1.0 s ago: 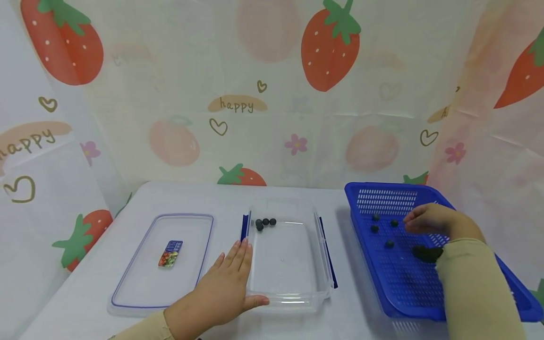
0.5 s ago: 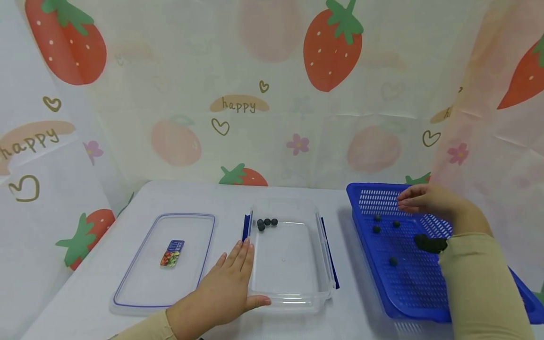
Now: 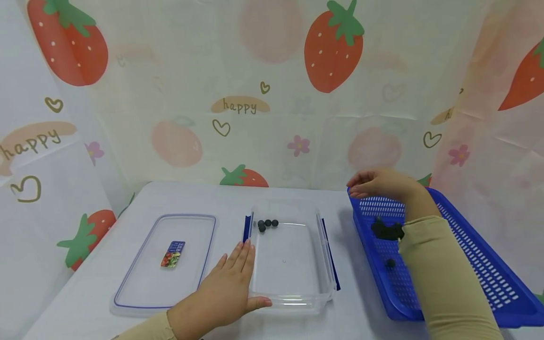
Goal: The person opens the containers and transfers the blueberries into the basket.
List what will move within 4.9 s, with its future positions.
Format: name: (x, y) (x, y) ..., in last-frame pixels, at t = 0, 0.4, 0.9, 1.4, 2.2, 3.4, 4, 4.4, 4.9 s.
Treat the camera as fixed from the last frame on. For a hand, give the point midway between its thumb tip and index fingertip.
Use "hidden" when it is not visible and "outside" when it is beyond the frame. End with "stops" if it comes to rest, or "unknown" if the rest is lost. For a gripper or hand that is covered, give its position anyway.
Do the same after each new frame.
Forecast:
blueberry: (263, 229) (263, 229) (263, 229) (263, 229) (260, 229) (259, 222) (281, 194) (319, 181) (370, 190)
right hand: (342, 189) (306, 188) (276, 198) (264, 212) (262, 225) (258, 217) (279, 193) (315, 181) (363, 191)

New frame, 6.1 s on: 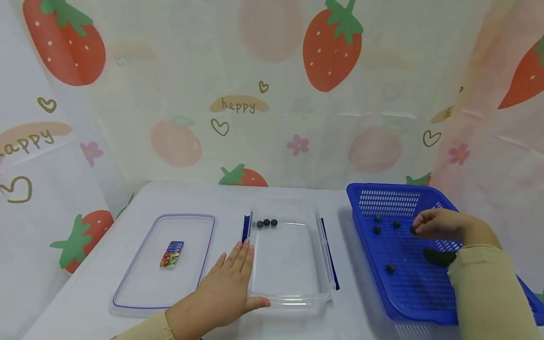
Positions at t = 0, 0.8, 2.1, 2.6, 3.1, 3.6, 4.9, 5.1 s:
blueberry: (414, 230) (378, 243) stops
right hand: (403, 225) (406, 233) (357, 178) (306, 177) (268, 193) (261, 212) (256, 216) (256, 216)

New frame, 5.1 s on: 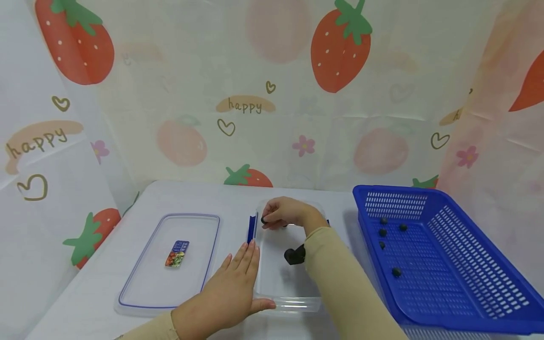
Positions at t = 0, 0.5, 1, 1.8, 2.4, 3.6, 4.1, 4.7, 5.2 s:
blueberry: (264, 220) (275, 204) (322, 183) (398, 196) (427, 226) (405, 237) stops
right hand: (262, 216) (272, 201) (315, 182) (386, 195) (413, 222) (412, 210) (381, 182) (311, 188) (277, 203)

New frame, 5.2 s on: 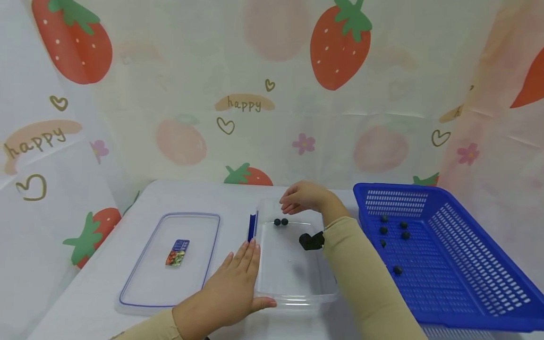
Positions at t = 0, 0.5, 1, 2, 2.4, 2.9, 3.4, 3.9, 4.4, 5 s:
blueberry: (277, 222) (277, 222) (269, 224) (263, 223) (264, 221) (269, 207) (294, 190) (340, 181) (385, 194) (425, 226)
right hand: (277, 202) (273, 212) (269, 219) (261, 219) (261, 216) (266, 206) (290, 191) (331, 181) (373, 193) (410, 224)

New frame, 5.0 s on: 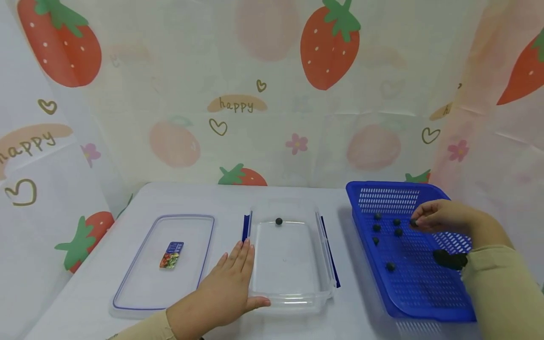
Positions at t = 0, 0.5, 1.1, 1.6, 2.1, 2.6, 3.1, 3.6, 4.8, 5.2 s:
blueberry: (414, 223) (424, 237) (406, 247) stops
blueberry: (279, 221) (279, 221) (279, 221) (279, 221) (279, 221) (279, 221) (279, 221) (279, 221) (264, 225) (259, 223)
right hand: (402, 220) (411, 233) (413, 241) (409, 227) (394, 201) (349, 186) (311, 187) (285, 201) (264, 221) (257, 222)

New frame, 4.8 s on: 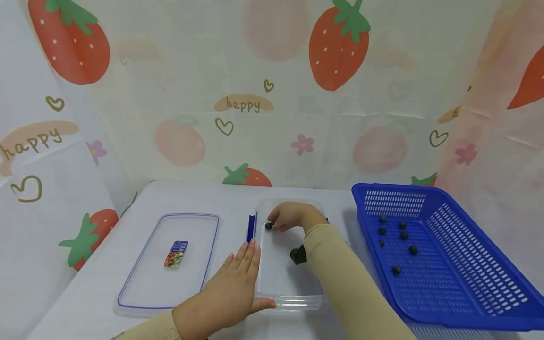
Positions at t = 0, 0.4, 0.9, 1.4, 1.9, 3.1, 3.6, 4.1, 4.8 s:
blueberry: (269, 226) (264, 224) (263, 224) (267, 214) (288, 194) (393, 197) (412, 221) (416, 248) (409, 275)
right hand: (269, 222) (262, 223) (260, 219) (264, 212) (285, 193) (380, 197) (399, 220) (404, 241) unknown

